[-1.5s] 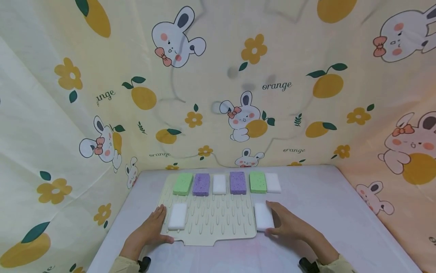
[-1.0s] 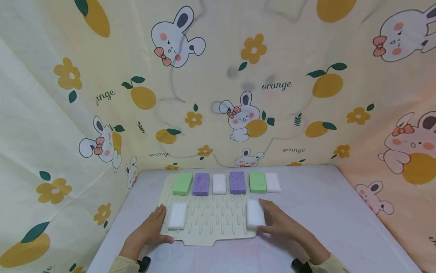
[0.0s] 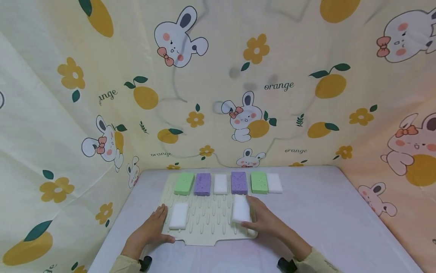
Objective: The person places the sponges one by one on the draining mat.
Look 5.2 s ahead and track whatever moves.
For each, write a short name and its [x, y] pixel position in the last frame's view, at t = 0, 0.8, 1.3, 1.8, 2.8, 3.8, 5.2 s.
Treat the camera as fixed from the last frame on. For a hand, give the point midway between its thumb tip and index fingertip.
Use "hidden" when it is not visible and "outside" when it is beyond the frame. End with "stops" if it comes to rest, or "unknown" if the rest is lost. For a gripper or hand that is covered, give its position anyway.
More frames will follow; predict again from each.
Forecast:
white sponge: [240, 209] [229, 211] [221, 213] [215, 214] [205, 217] [200, 217] [200, 217]
right hand: [248, 208] [236, 211] [228, 213] [222, 214] [211, 215] [206, 216] [223, 210]

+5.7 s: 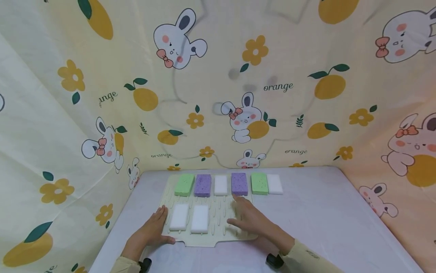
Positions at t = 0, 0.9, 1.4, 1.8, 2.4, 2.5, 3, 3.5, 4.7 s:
right hand: [234, 207] [259, 196] [270, 188] [275, 185] [277, 183] [277, 183] [277, 183] [277, 183] [279, 178]

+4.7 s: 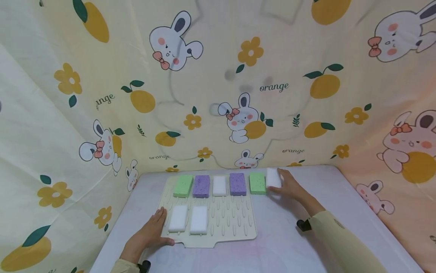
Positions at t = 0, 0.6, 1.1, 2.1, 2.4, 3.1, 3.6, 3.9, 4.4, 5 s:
white sponge: [273, 178] [267, 181] [262, 185] [250, 196] [245, 200] [237, 207] [228, 211] [223, 212] [220, 215] [219, 216]
right hand: [277, 178] [272, 181] [266, 185] [254, 195] [250, 198] [241, 205] [231, 210] [227, 212] stops

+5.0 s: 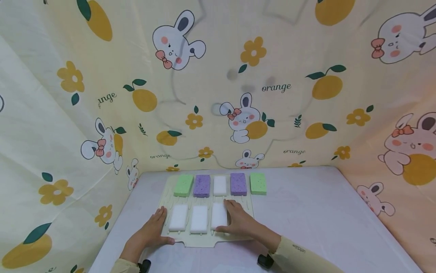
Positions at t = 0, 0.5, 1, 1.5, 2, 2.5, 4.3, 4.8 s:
green sponge: [258, 184] [258, 184] [258, 184] [258, 184] [258, 184] [258, 183] [260, 188] [259, 194]
right hand: [225, 213] [233, 207] [245, 199] [255, 191] [260, 185] [262, 182] [263, 186] [263, 194]

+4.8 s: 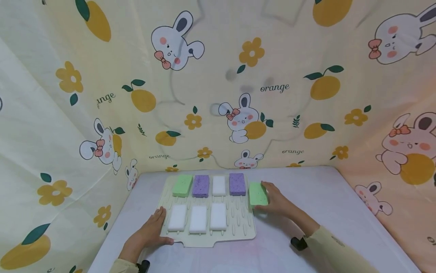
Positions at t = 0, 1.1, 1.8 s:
green sponge: [258, 194] [244, 209] [240, 212]
right hand: [261, 194] [249, 207] [243, 211]

